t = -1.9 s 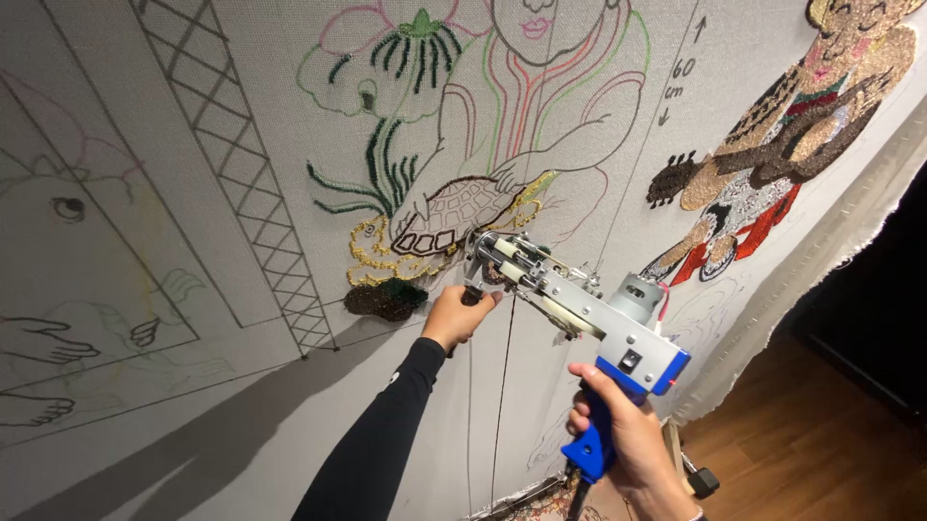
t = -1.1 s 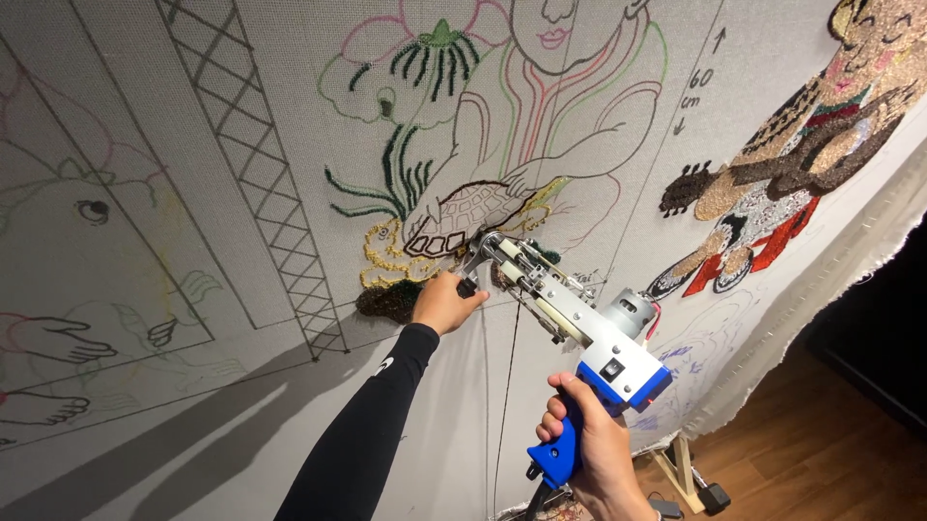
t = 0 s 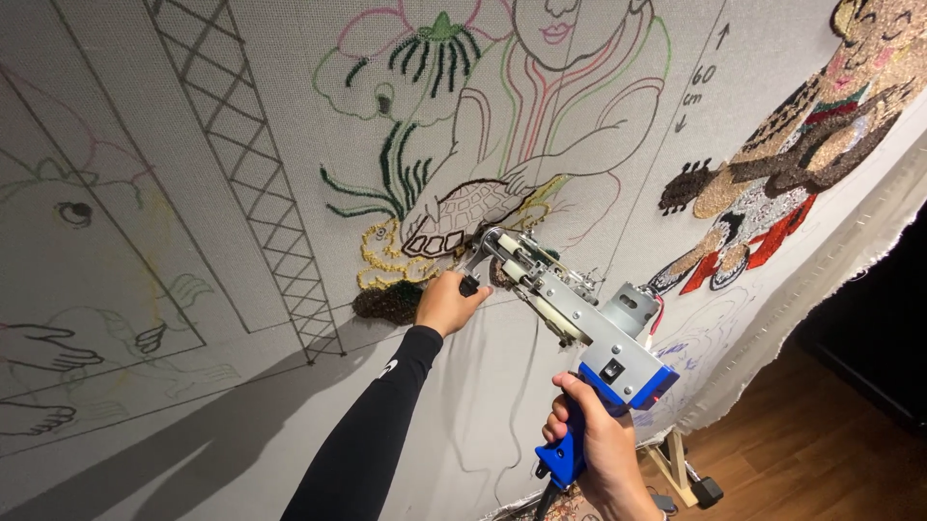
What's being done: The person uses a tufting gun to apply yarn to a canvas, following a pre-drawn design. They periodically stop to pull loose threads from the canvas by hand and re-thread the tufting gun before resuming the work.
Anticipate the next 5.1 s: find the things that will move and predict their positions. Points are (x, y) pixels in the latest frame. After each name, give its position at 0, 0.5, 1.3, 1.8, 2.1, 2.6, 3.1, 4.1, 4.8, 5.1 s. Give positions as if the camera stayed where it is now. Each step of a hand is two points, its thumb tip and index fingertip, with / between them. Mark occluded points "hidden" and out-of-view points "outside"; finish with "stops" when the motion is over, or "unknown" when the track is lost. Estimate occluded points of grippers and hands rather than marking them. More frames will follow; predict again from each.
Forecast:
blue and silver tufting gun: (591, 330) (588, 327) (568, 325) (555, 324) (556, 326) (568, 322) (573, 320) (559, 323) stops
left hand: (490, 290)/(471, 296) (493, 291)/(476, 299) (499, 288)/(478, 299) (498, 285)/(488, 291) (498, 284)/(484, 292) (497, 285)/(476, 295) (497, 286)/(478, 294) (472, 275)/(490, 275) (501, 282)/(485, 293) (489, 284)/(489, 288)
right hand: (565, 380)/(558, 384) (569, 386)/(572, 390) (579, 390)/(583, 374) (590, 397)/(598, 385) (589, 396)/(592, 379) (580, 390)/(586, 371) (578, 388)/(585, 381) (596, 399)/(604, 365) (629, 402)/(612, 333) (625, 396)/(608, 334)

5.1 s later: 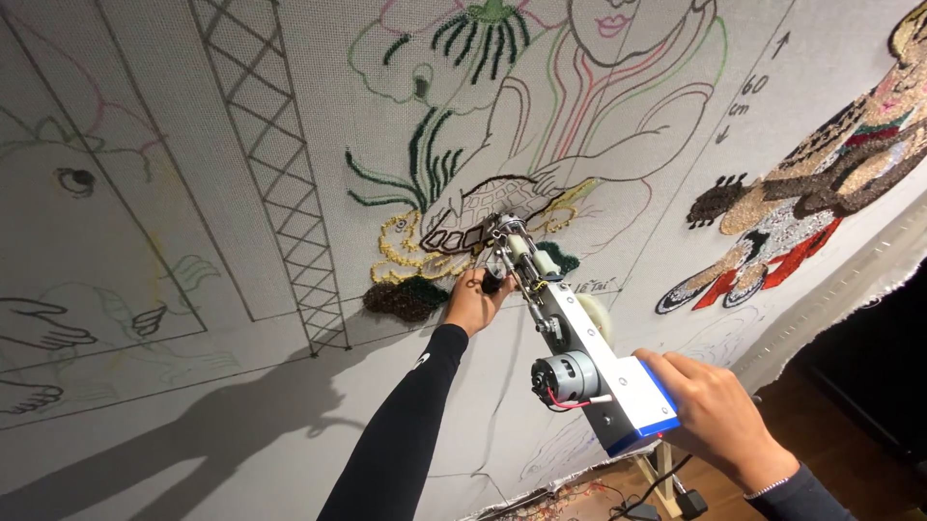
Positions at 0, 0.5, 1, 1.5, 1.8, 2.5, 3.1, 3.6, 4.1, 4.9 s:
blue and silver tufting gun: (579, 330) (583, 329) (580, 331) (587, 333) (601, 331) (616, 340) (614, 338) (607, 339) stops
left hand: (506, 284)/(505, 288) (519, 278)/(499, 288) (517, 280)/(495, 290) (519, 279)/(500, 292) (515, 279)/(512, 285) (512, 282)/(514, 287) (518, 305)/(509, 305) (498, 283)/(509, 292) (517, 292)/(504, 296) (516, 283)/(507, 287)
right hand: (647, 416)/(634, 349) (633, 424)/(643, 353) (634, 413)/(637, 346) (663, 391)/(647, 339) (692, 367)/(661, 328) (713, 362)/(679, 322) (716, 362)/(689, 321) (705, 358)/(680, 319) (710, 361)/(669, 314) (704, 343)/(690, 312)

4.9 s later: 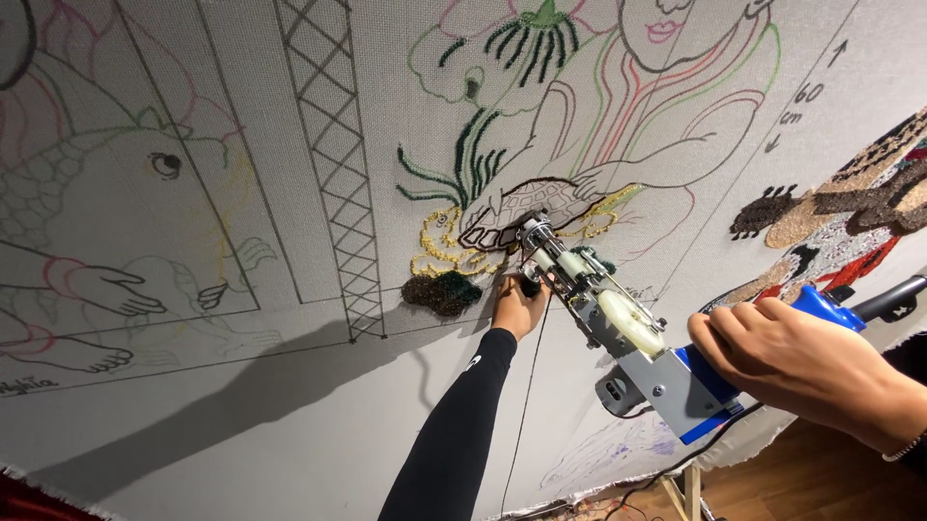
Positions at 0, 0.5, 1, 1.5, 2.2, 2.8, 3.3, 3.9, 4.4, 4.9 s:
blue and silver tufting gun: (634, 347) (629, 343) (633, 347) (641, 353) (718, 385) (722, 363) (723, 360) (720, 356) stops
left hand: (543, 283)/(534, 287) (537, 285)/(530, 283) (541, 283)/(532, 291) (549, 293)/(531, 287) (622, 335)/(627, 344) (610, 337)/(603, 345) (610, 329)/(602, 340) (611, 333)/(593, 348) (614, 329)/(600, 339) (617, 331)/(602, 340)
right hand: (735, 351)/(721, 318) (725, 342)/(718, 311) (726, 345)/(717, 315) (749, 356)/(704, 306) (803, 473)/(793, 430) (754, 460)/(727, 423) (755, 457)/(718, 419) (753, 453)/(729, 425) (741, 448)/(720, 417) (743, 446)/(725, 416)

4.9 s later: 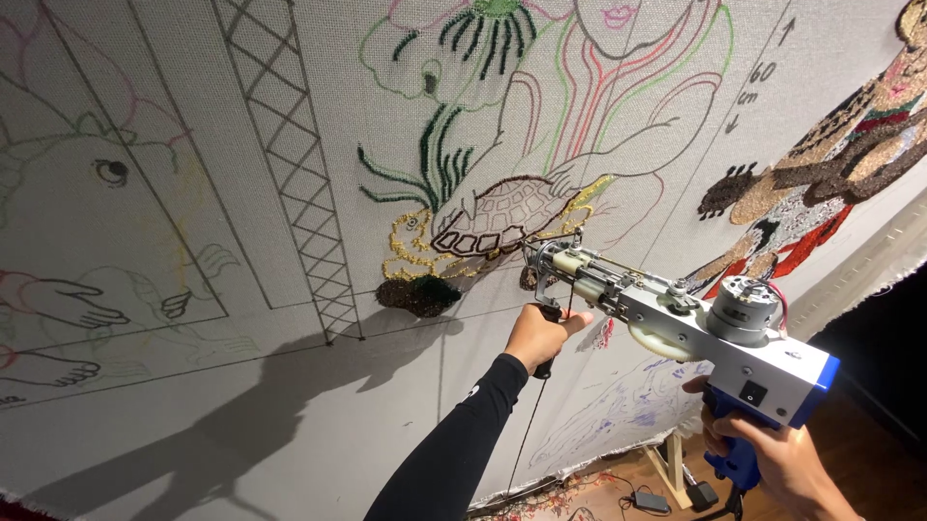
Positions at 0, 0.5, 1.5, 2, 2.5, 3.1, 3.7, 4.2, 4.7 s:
blue and silver tufting gun: (687, 331) (686, 330) (677, 322) (630, 314) (613, 317) (615, 323) stops
left hand: (590, 319)/(576, 330) (589, 316)/(571, 328) (583, 309)/(561, 322) (560, 292)/(541, 312) (552, 281)/(541, 301) (544, 290)/(541, 294) (530, 291)/(544, 283) (525, 299)/(530, 299) (525, 298)/(530, 295)
right hand: (718, 424)/(700, 395) (716, 422)/(697, 390) (704, 418)/(686, 379) (675, 396)/(678, 353) (693, 386)/(684, 313) (712, 351)/(682, 318) (713, 350)/(681, 313) (707, 352)/(674, 313) (709, 348)/(674, 309)

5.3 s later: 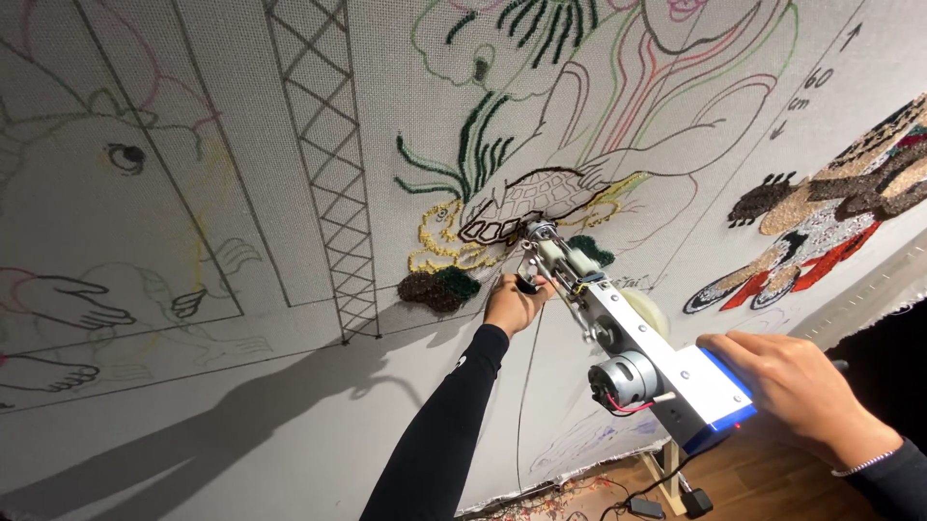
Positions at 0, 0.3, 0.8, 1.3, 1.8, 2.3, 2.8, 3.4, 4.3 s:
left hand: (553, 285)/(523, 292) (554, 288)/(539, 299) (545, 287)/(528, 295) (527, 290)/(530, 299) (543, 289)/(529, 295) stops
right hand: (727, 371)/(700, 335) (728, 373)/(701, 336) (693, 411)/(692, 338) (667, 409)/(669, 386) (656, 411)/(656, 394) (644, 418)/(634, 395) (643, 418)/(626, 394) (643, 420)/(634, 397) (634, 416)/(626, 396)

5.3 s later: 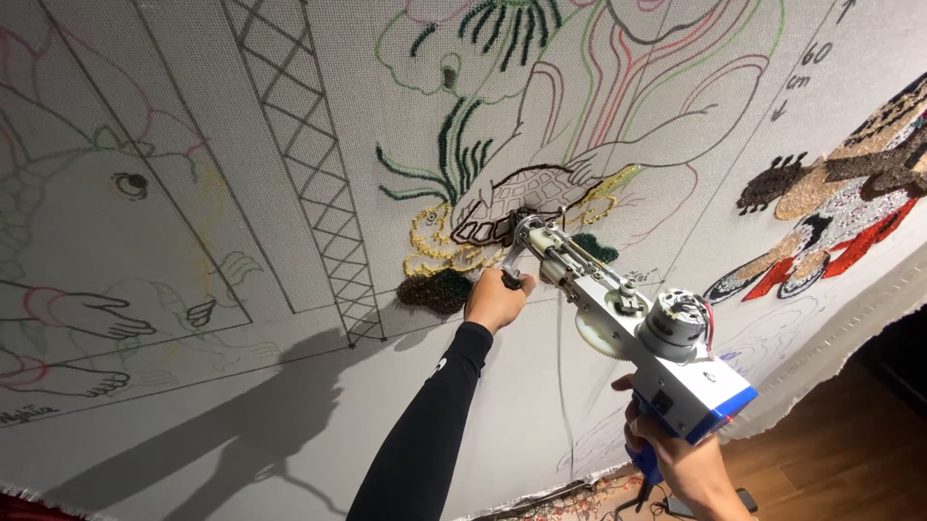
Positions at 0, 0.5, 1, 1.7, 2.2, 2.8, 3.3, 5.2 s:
blue and silver tufting gun: (633, 331) (637, 332) (670, 339) (744, 374) (693, 400) (510, 373) (499, 379) (516, 368)
left hand: (533, 279)/(515, 294) (528, 278)/(514, 283) (566, 294)/(553, 278) (625, 324)/(624, 317) (572, 363)/(570, 373) (428, 388)/(438, 406) (417, 390)/(425, 408) (430, 371)/(429, 392)
right hand: (633, 425)/(624, 388) (629, 427)/(612, 399) (670, 439)/(635, 394) (774, 499)/(711, 435) (732, 509)/(696, 461) (619, 280)/(595, 280) (552, 249)/(554, 248) (599, 501)/(598, 492)

